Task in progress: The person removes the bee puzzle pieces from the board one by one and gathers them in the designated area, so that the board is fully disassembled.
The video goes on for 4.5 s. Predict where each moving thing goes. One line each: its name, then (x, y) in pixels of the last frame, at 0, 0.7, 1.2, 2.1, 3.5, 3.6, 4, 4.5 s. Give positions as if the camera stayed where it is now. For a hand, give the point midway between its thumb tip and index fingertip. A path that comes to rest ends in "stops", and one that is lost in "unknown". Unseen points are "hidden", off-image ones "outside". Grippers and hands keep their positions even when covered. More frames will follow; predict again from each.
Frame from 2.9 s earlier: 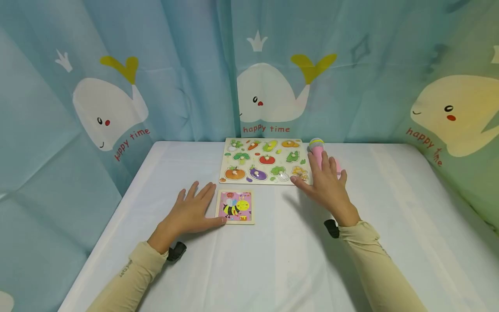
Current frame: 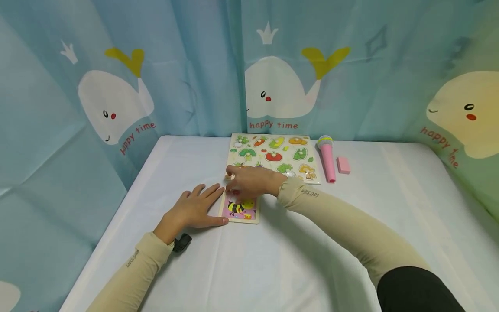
pink corner jigsaw piece: hidden (229, 194) (229, 194) (231, 192) (259, 188) (264, 187) (279, 186) (302, 184)
right hand: (240, 199) (237, 199) (237, 199) (239, 190) (272, 184) (276, 183) (291, 182) (314, 181)

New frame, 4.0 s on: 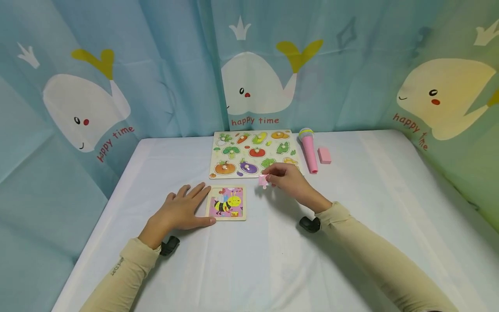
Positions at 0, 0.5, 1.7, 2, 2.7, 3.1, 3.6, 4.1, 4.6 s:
pink corner jigsaw piece: (264, 181) (285, 177) (331, 171) (333, 173) stops
right hand: (275, 177) (296, 174) (342, 167) (346, 169) (344, 172) (345, 172) (339, 167) (319, 168) (294, 172)

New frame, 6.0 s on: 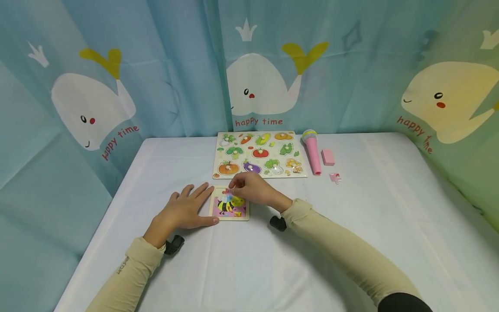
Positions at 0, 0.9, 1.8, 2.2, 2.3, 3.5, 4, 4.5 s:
pink jigsaw piece with red flower: (228, 192) (229, 192) (229, 191) (229, 190) (229, 189) (278, 168) (311, 162) (338, 166)
right hand: (240, 192) (235, 195) (238, 191) (238, 190) (238, 189) (290, 167) (325, 161) (352, 164)

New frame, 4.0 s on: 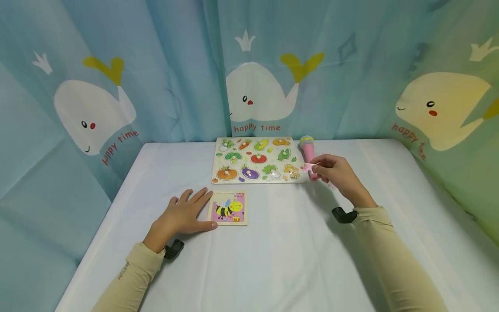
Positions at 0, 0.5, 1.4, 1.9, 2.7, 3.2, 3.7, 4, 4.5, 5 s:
pink jigsaw piece with red flower: (308, 167) (334, 172) (345, 181) stops
right hand: (322, 166) (348, 169) (359, 180) (360, 173) (334, 158) (306, 165) (281, 172) (268, 176) (249, 187) (245, 200)

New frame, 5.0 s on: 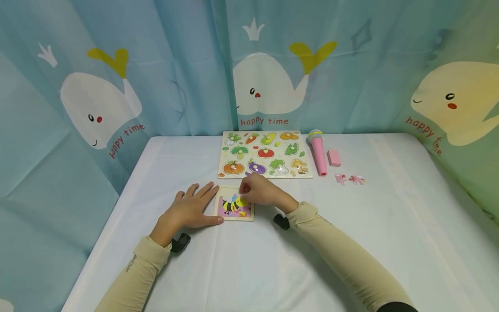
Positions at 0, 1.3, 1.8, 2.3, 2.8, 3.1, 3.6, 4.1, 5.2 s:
pink jigsaw piece with yellow tab: (245, 192) (244, 192) (252, 186) (271, 182) (289, 176) (302, 174) (319, 169) (346, 164) (374, 177)
right hand: (252, 196) (255, 189) (264, 183) (284, 178) (302, 172) (313, 170) (331, 165) (357, 158) (389, 171)

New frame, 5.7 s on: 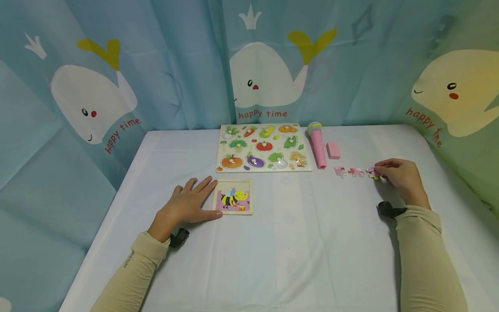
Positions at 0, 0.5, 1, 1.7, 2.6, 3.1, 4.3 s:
right hand: (387, 166) (388, 162) (364, 146) (315, 146) (253, 167) (238, 186) (237, 194)

